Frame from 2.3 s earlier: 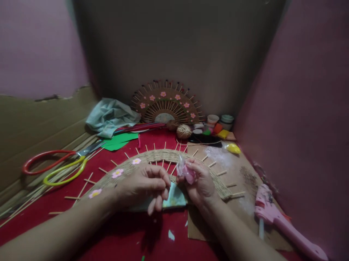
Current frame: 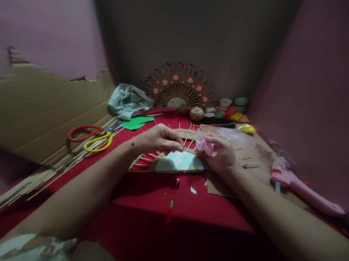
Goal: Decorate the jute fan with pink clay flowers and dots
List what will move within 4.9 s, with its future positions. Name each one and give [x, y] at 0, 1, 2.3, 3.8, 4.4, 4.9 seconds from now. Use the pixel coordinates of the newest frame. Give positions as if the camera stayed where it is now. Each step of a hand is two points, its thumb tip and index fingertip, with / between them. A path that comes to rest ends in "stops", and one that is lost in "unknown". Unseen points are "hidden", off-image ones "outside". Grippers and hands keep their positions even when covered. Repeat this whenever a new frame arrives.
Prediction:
small plastic bag of pink clay: [205, 145] [204, 143] [197, 144] [201, 143] stops
tiny pink clay ball: hidden hidden hidden [182, 138] [181, 137] [160, 114]
left hand: [184, 150]/[182, 152] [178, 153]/[177, 156] [187, 146]/[188, 149] [183, 136]/[182, 137] [181, 136]/[182, 134] [162, 112]/[162, 111]
right hand: [206, 138]/[206, 137] [205, 137]/[204, 137] [194, 143]/[194, 143] [198, 139]/[200, 139] [200, 138]/[201, 138] [202, 139]/[203, 139]

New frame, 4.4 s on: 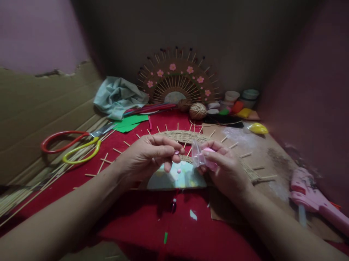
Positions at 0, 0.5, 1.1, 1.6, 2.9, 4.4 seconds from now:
tiny pink clay ball: [177, 152] [147, 122] hidden hidden hidden [171, 168]
left hand: [177, 151]/[178, 148] [150, 118]/[150, 117] [149, 120]/[149, 119] [148, 121]/[145, 124] [171, 153]/[169, 150] [170, 172]/[173, 170]

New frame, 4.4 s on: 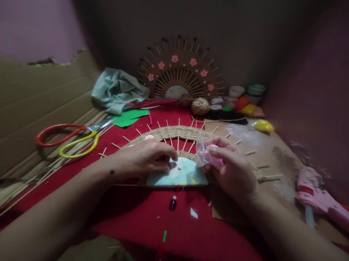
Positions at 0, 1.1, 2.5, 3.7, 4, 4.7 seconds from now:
small plastic bag of pink clay: [210, 154] [196, 159] [203, 149] [210, 149] stops
tiny pink clay ball: hidden hidden [179, 144] [155, 125] hidden hidden
left hand: [170, 169]/[174, 167] [186, 153]/[182, 162] [180, 146]/[176, 150] [158, 123]/[154, 123] [147, 116]/[144, 112] [159, 130]/[166, 126]
right hand: [206, 148]/[207, 147] [196, 156]/[193, 156] [201, 146]/[203, 144] [208, 144]/[209, 142] [209, 145]/[210, 143] [211, 145]/[213, 141]

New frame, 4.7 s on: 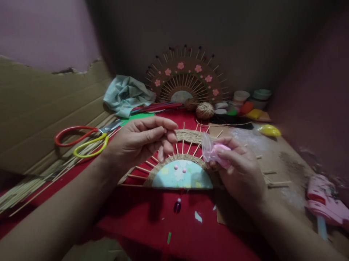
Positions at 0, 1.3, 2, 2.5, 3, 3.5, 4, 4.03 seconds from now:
small plastic bag of pink clay: [216, 153] [222, 150] [220, 151] [220, 152] [208, 155] [203, 160] stops
left hand: [167, 133]/[174, 130] [185, 163]/[183, 163] [195, 176]/[195, 175] [191, 171]/[196, 168] [191, 156]/[194, 149] [191, 159]/[191, 166] [193, 164]/[193, 162] [193, 164]/[194, 162]
right hand: [216, 149]/[218, 145] [223, 144]/[223, 141] [223, 145]/[223, 142] [220, 146]/[221, 143] [205, 157]/[206, 149] [203, 159]/[200, 152] [202, 157]/[199, 156] [202, 157]/[199, 156]

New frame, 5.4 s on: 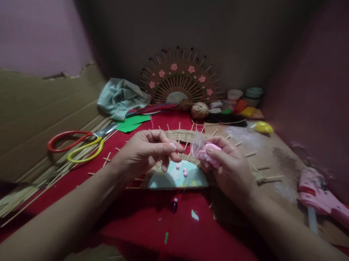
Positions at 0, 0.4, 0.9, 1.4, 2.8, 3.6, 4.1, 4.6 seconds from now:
tiny pink clay ball: [173, 146] [169, 140] hidden hidden hidden [172, 171] stops
left hand: [178, 148]/[170, 149] [175, 141]/[171, 144] [178, 145]/[179, 141] [175, 153]/[170, 150] [173, 171]/[172, 172] [173, 174]/[170, 174] [171, 169]/[166, 171] [175, 151]/[175, 151]

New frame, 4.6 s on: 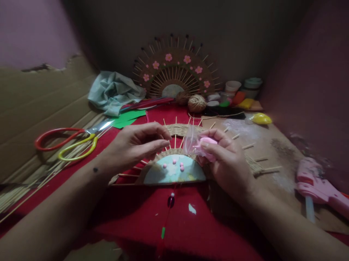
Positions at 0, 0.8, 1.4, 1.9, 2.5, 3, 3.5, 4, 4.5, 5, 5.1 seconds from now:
small plastic bag of pink clay: [202, 146] [191, 154] [185, 157] [186, 158] [184, 161] [186, 160] [197, 149] [199, 148] [205, 134] stops
left hand: [170, 146]/[170, 145] [179, 154]/[178, 161] [176, 151]/[182, 151] [179, 153]/[186, 155] [180, 158]/[180, 164] [180, 159]/[181, 163] [166, 128]/[168, 131] [166, 130]/[167, 124] [166, 133]/[166, 127] [162, 133]/[165, 130] [164, 133]/[168, 129]
right hand: [200, 144]/[201, 139] [192, 149]/[188, 148] [188, 147]/[188, 147] [186, 151]/[186, 148] [187, 152]/[186, 148] [181, 157]/[186, 147] [195, 144]/[198, 135] [197, 142]/[201, 134] [207, 129]/[211, 124] [210, 128]/[211, 124] [208, 128]/[209, 123]

